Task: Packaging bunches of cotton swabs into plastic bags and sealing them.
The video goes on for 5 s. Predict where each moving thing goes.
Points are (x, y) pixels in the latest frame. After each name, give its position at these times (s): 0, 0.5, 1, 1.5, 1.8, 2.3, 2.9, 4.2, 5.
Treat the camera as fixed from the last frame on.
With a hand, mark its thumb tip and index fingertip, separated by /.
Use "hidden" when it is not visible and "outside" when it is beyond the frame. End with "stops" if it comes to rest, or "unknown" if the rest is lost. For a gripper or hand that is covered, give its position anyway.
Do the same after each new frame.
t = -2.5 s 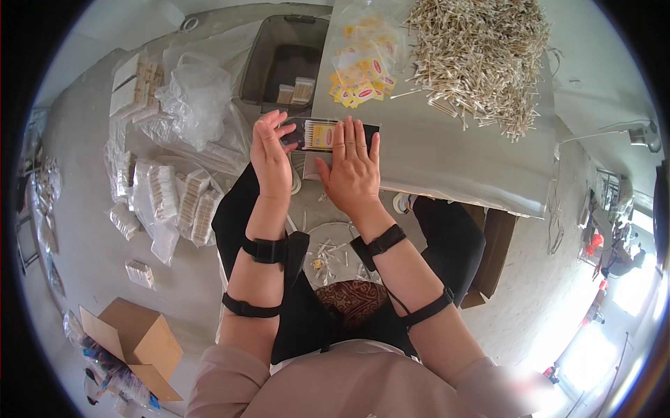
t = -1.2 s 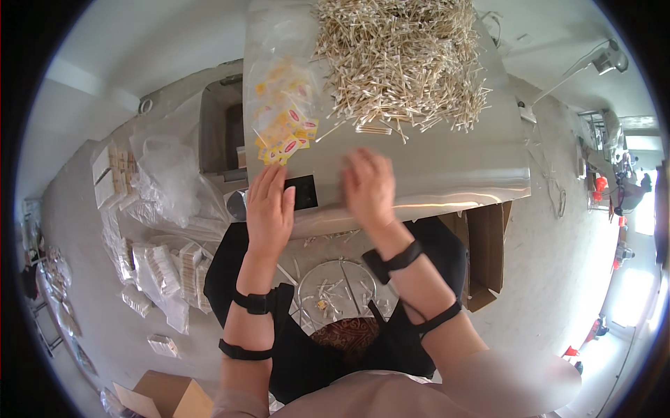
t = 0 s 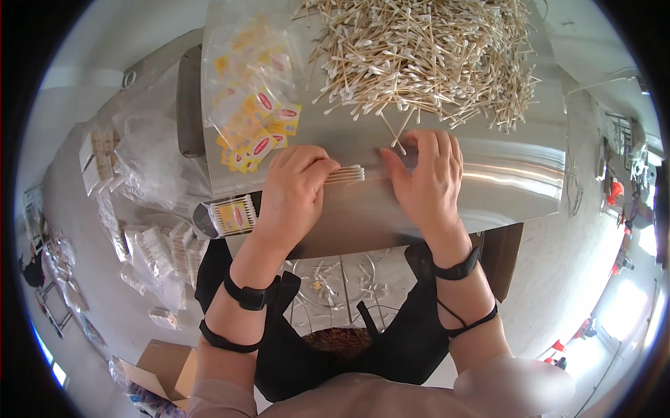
left hand: (316, 175)/(332, 167) (319, 155)/(333, 136) (334, 155)/(339, 129) (337, 163)/(342, 144) (330, 157)/(334, 139) (328, 149)/(336, 134) (338, 158)/(332, 160) (328, 146)/(329, 139) (344, 161)/(341, 158)
right hand: (390, 154)/(408, 137) (401, 159)/(405, 156) (385, 156)/(385, 150) (366, 149)/(362, 140) (374, 135)/(375, 129) (372, 155)/(370, 151) (383, 131)/(383, 124) (399, 144)/(395, 134) (392, 146)/(384, 138)

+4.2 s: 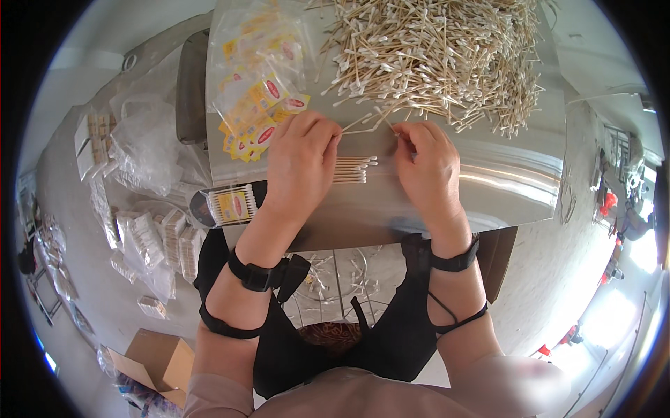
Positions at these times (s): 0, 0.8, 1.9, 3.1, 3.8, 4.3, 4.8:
bunch of wooden cotton swabs: (348, 169) (351, 168) (345, 172) (332, 169) (338, 167) stops
left hand: (332, 139)/(333, 132) (347, 155)/(344, 152) (330, 135)/(330, 126) (278, 151)/(313, 116) (305, 151)/(333, 117) stops
right hand: (402, 141)/(399, 131) (395, 143)/(388, 135) (393, 145)/(390, 141) (362, 152)/(349, 120) (370, 179)/(363, 185) (372, 175)/(364, 179) (373, 165)/(363, 168)

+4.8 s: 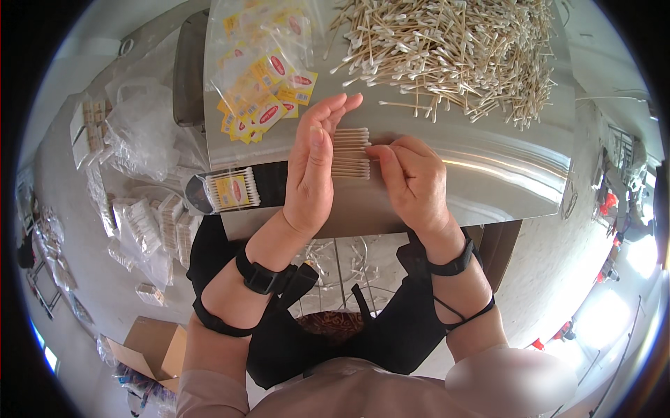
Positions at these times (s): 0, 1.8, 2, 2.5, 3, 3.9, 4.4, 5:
bunch of wooden cotton swabs: (348, 154) (350, 139) (352, 136) (336, 132) (299, 153) (290, 156) stops
left hand: (315, 128)/(343, 95) (367, 162)/(342, 112) (367, 156)/(341, 106) (254, 157)/(232, 122) (246, 161)/(230, 125) unknown
right hand: (383, 150)/(372, 152) (355, 155)/(357, 114) (353, 150)/(354, 107) (339, 148)/(349, 108) (305, 167)/(308, 127) (298, 170)/(300, 128) (290, 179)/(279, 143) (288, 179)/(276, 146)

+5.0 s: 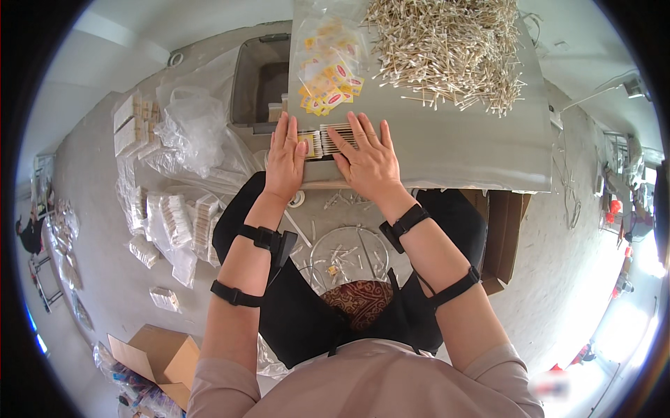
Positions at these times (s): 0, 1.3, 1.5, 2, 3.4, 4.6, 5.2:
bunch of wooden cotton swabs: (336, 139) (329, 143) (328, 144) (325, 144) (308, 146) hidden hidden

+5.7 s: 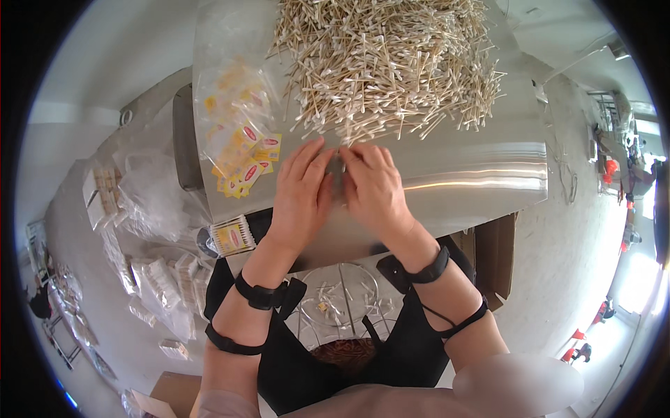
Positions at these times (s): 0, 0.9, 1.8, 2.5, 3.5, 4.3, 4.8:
single wooden cotton swab: hidden hidden (333, 167) (472, 136) hidden hidden hidden
left hand: (323, 173)/(330, 152) (307, 182)/(308, 176) (305, 173)/(301, 171) (321, 184)/(320, 175) (315, 188)/(308, 180) (346, 206)/(329, 163) (323, 205)/(328, 186)
right hand: (351, 174)/(342, 146) (357, 175)/(356, 164) (341, 169)/(341, 164) (467, 153)/(470, 148) (377, 175)/(364, 162) (389, 156)/(393, 151) (370, 162)/(373, 155)

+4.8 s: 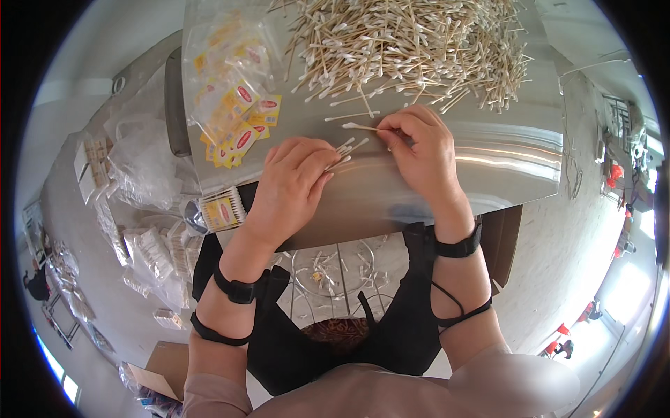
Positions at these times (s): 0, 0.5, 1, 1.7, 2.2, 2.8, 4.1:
bunch of wooden cotton swabs: (339, 156) (331, 168) (338, 160) (334, 169) (345, 161) (342, 161) (338, 162)
left hand: (326, 176)/(333, 156) (309, 149)/(313, 135) (327, 164)/(331, 144) (323, 165)/(323, 141) (333, 157)/(331, 111) (324, 145)/(326, 117) (313, 131)/(316, 113)
right hand: (383, 132)/(386, 125) (349, 142)/(351, 139) (387, 129)/(382, 121) (352, 143)/(352, 139) (370, 119)/(375, 108) (363, 136)/(365, 132) (364, 130)/(359, 125)

